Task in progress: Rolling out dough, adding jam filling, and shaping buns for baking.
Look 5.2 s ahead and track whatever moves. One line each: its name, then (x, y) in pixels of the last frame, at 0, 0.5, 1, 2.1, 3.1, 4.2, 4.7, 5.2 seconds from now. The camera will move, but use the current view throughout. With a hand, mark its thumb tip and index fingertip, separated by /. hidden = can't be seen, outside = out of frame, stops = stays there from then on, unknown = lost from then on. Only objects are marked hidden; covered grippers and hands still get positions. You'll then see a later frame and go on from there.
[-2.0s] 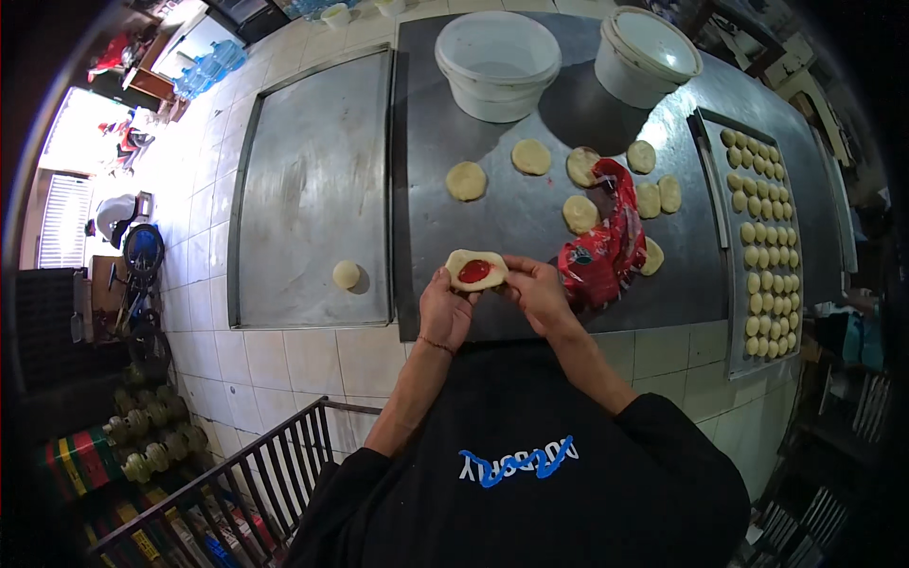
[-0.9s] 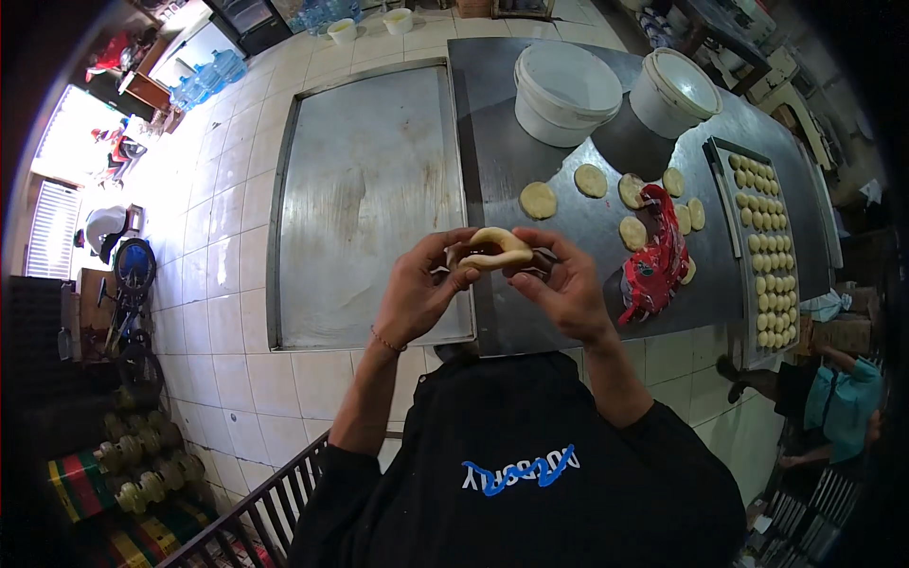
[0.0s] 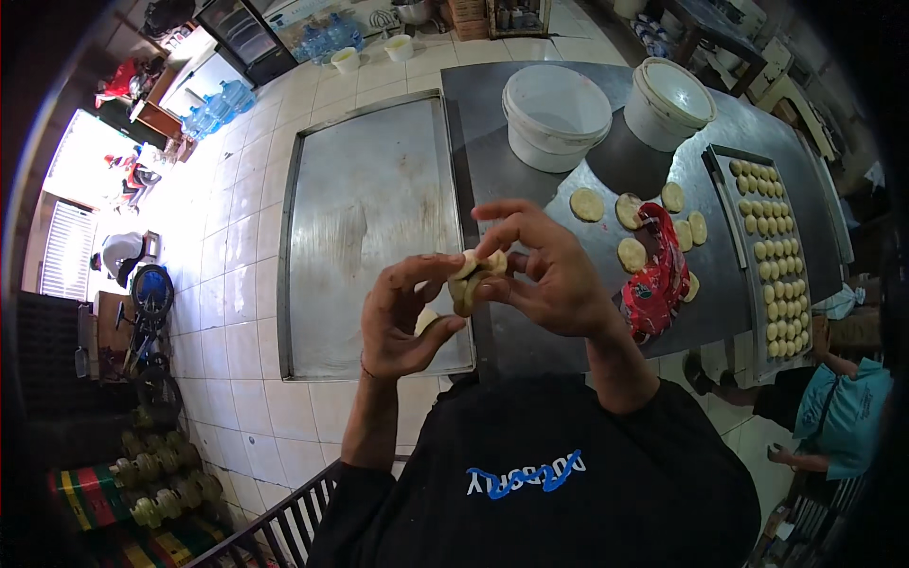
round dough piece: (474, 278) (425, 295) (384, 300) (385, 293) (396, 306) (446, 286) (426, 267) (422, 269)
left hand: (459, 314)/(433, 258) (412, 299)/(377, 264) (373, 283)/(332, 229) (387, 289)/(371, 267) (362, 297)/(404, 261) (415, 263)/(455, 254) (440, 277)/(413, 248) (418, 292)/(404, 254)
right hand: (483, 287)/(477, 238) (439, 307)/(435, 280) (407, 309)/(392, 292) (409, 287)/(396, 263) (416, 308)/(409, 294) (459, 271)/(448, 258) (461, 279)/(462, 258) (432, 285)/(430, 251)

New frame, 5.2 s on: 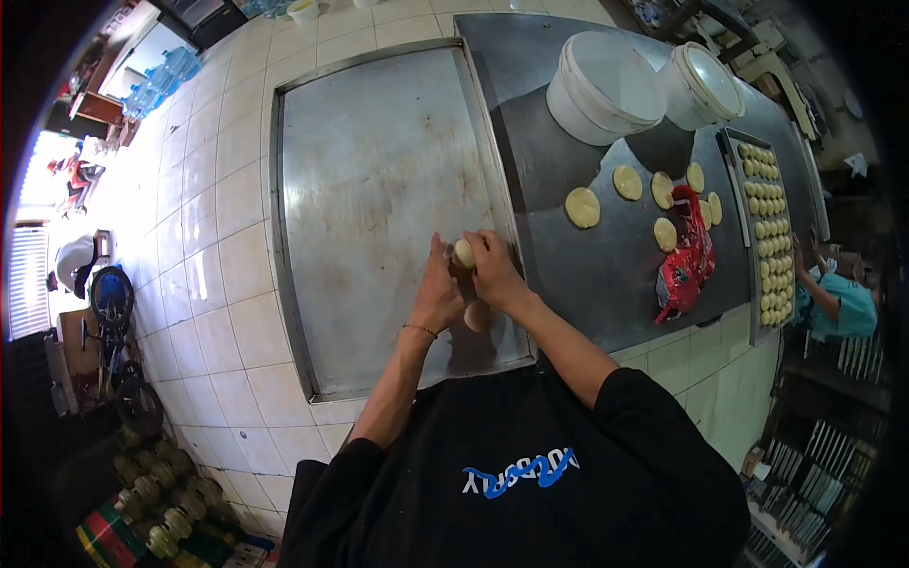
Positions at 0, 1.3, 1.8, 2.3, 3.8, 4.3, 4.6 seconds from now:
round dough piece: (582, 207) (602, 219) (607, 248) (616, 241) (643, 234) (642, 272) (659, 281)
red jam bag: (686, 264) (689, 268) (678, 289) (665, 293) (696, 252) stops
left hand: (459, 279)/(439, 235) (611, 226)/(586, 218) (597, 234)/(602, 230) (591, 232)/(609, 219) (624, 227)/(641, 211) (614, 261)/(619, 253) (658, 295)/(654, 261)
right hand: (471, 268)/(470, 230) (696, 224)/(687, 200) (657, 246)/(645, 225) (632, 244)/(631, 225) (665, 233)/(655, 216) (663, 278)/(652, 264) (666, 289)/(652, 261)

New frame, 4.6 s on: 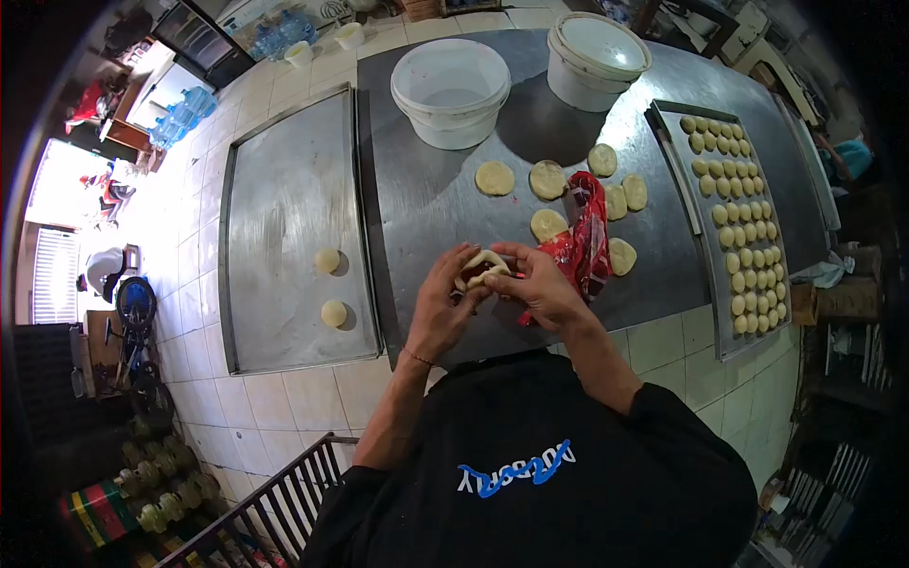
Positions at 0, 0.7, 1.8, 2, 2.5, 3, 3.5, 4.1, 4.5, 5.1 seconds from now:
round dough piece: (481, 271) (456, 258) (398, 301) (410, 285) (393, 240) (311, 215) (320, 213) stops
round dough piece: (547, 179) (547, 179) (547, 179) (547, 179) (547, 179) (547, 179) (547, 179) (547, 179) (548, 184) (523, 167)
red jam bag: (578, 248) (578, 248) (578, 248) (578, 248) (578, 248) (578, 248) (578, 248) (571, 273) (587, 258) (586, 258)
left hand: (485, 287)/(475, 250) (444, 285)/(431, 209) (398, 285)/(391, 258) (407, 271)/(396, 235) (346, 241)/(396, 218) (328, 212)/(330, 206) (330, 246)/(318, 209) (451, 209)/(443, 193) (536, 175)/(516, 165) (493, 166)/(519, 169)
right hand: (490, 280)/(489, 253) (475, 270)/(468, 226) (435, 277)/(428, 267) (445, 272)/(441, 259) (413, 224)/(407, 212) (333, 224)/(328, 201) (339, 236)/(332, 201) (585, 209)/(610, 196) (607, 210)/(604, 198) (610, 216)/(602, 205)

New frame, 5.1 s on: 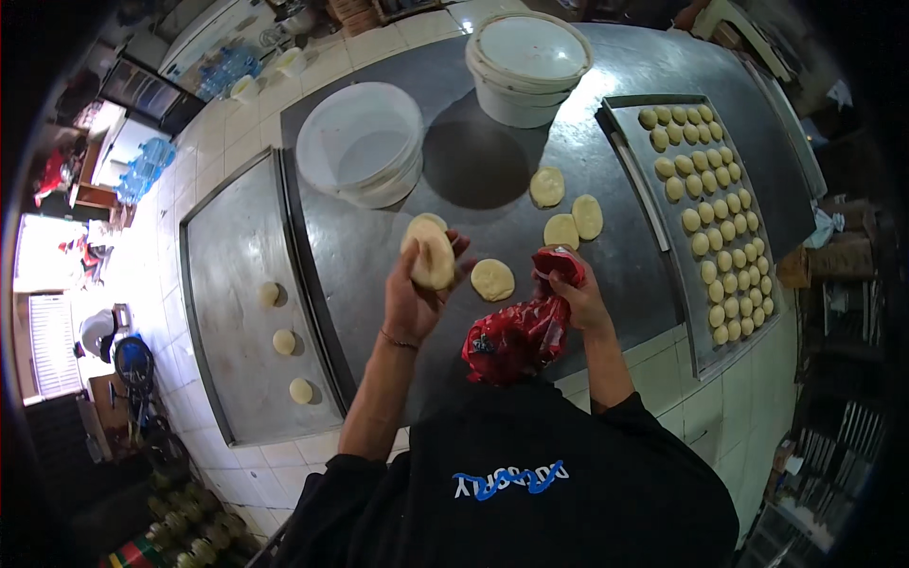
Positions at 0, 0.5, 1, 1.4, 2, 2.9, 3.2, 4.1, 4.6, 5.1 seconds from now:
round dough piece: (430, 257) (429, 283) (437, 273) (447, 269) (444, 288) (423, 385) (395, 417) (231, 532) (210, 519) (204, 491)
red jam bag: (521, 331) (491, 339) (495, 334) (497, 332) (553, 304) stops
left hand: (408, 244)/(442, 233) (401, 274)/(444, 254) (404, 268)/(443, 247) (407, 262)/(446, 243) (397, 277)/(444, 249) (433, 381)/(426, 339) (393, 386)/(404, 361) (254, 452)/(185, 426) (239, 464)/(226, 435) (235, 437)/(224, 404)
right hand: (550, 272)/(543, 254) (461, 277)/(477, 259) (472, 274)/(486, 255) (475, 262)/(494, 253) (488, 282)/(475, 263) (448, 382)/(436, 333) (439, 387)/(424, 363) (292, 466)/(272, 459) (257, 468)/(239, 460) (255, 443)/(235, 428)

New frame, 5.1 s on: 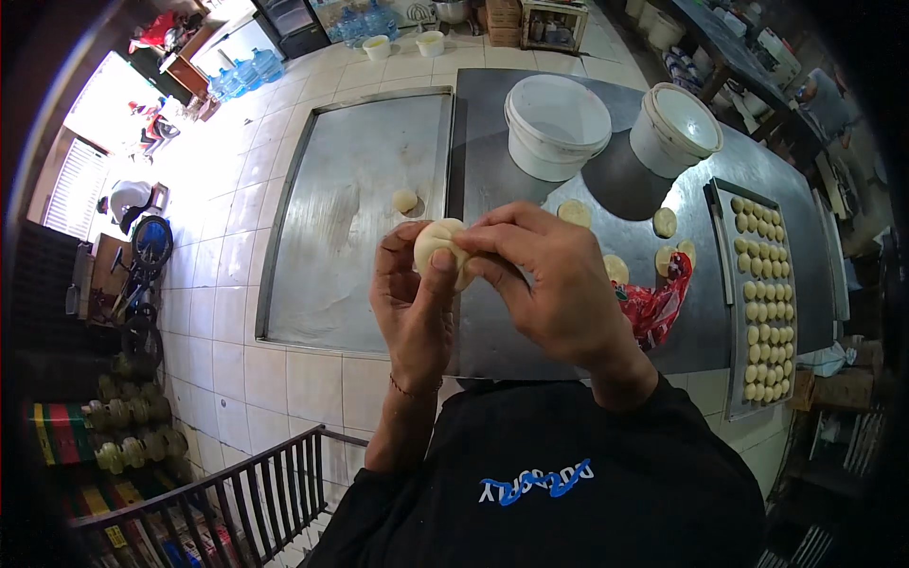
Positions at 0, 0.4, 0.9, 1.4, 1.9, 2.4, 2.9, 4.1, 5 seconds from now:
round dough piece: (443, 253) (470, 222) (398, 175) (409, 154) stops
round dough piece: (574, 214) (574, 214) (574, 214) (574, 214) (574, 214) (574, 214) (558, 248) (577, 254) (574, 239)
red jam bag: (655, 305) (655, 305) (655, 305) (655, 305) (655, 305) (655, 305) (634, 309) (619, 311) (629, 309)
left hand: (434, 254)/(421, 222) (425, 216)/(463, 201) (384, 177)/(424, 184) (425, 173)/(408, 149) (417, 185)/(408, 149) (434, 151)/(416, 129) (568, 246)/(563, 238) (556, 231)/(586, 232) (548, 218)/(582, 214)
right hand: (480, 262)/(469, 233) (490, 218)/(481, 204) (414, 184)/(409, 176) (433, 167)/(440, 146) (432, 187)/(434, 157) (597, 238)/(608, 241) (658, 260)/(677, 255) (611, 251)/(617, 246) (673, 245)/(663, 249)

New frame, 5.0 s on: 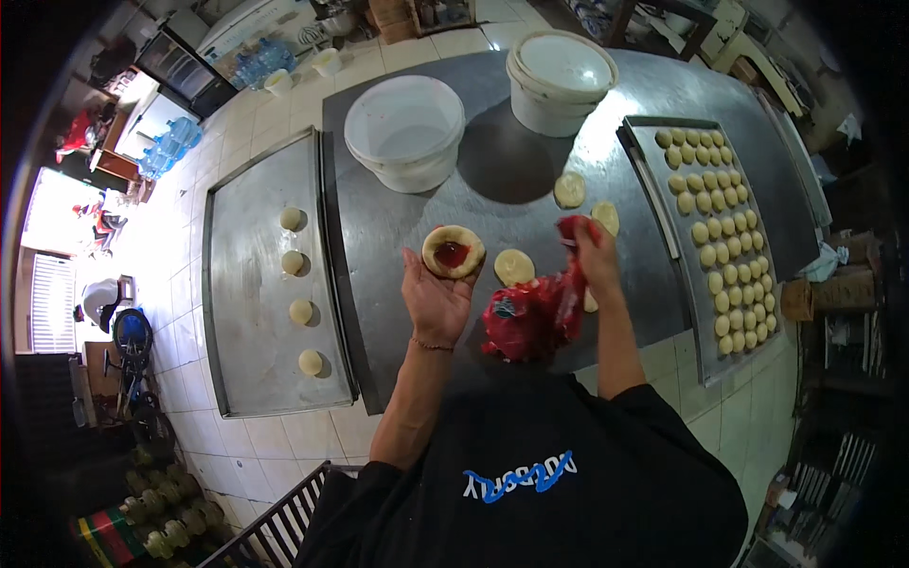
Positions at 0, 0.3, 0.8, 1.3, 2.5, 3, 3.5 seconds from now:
round dough piece: (453, 253) (471, 249) (482, 285) (484, 296) (331, 371) (341, 327) (325, 296)
red jam bag: (538, 308) (565, 301) stops
left hand: (403, 251)/(444, 230) (416, 242)/(461, 219) (440, 281)/(462, 271) (466, 320)/(470, 287) (289, 423)/(269, 391) (301, 341)/(303, 309) (281, 260)/(310, 260)
right hand: (576, 221)/(569, 226) (561, 238)/(561, 226) (514, 293)/(505, 281) (493, 330)/(488, 291) (314, 419)/(289, 398) (342, 330)/(332, 323) (299, 273)/(298, 264)

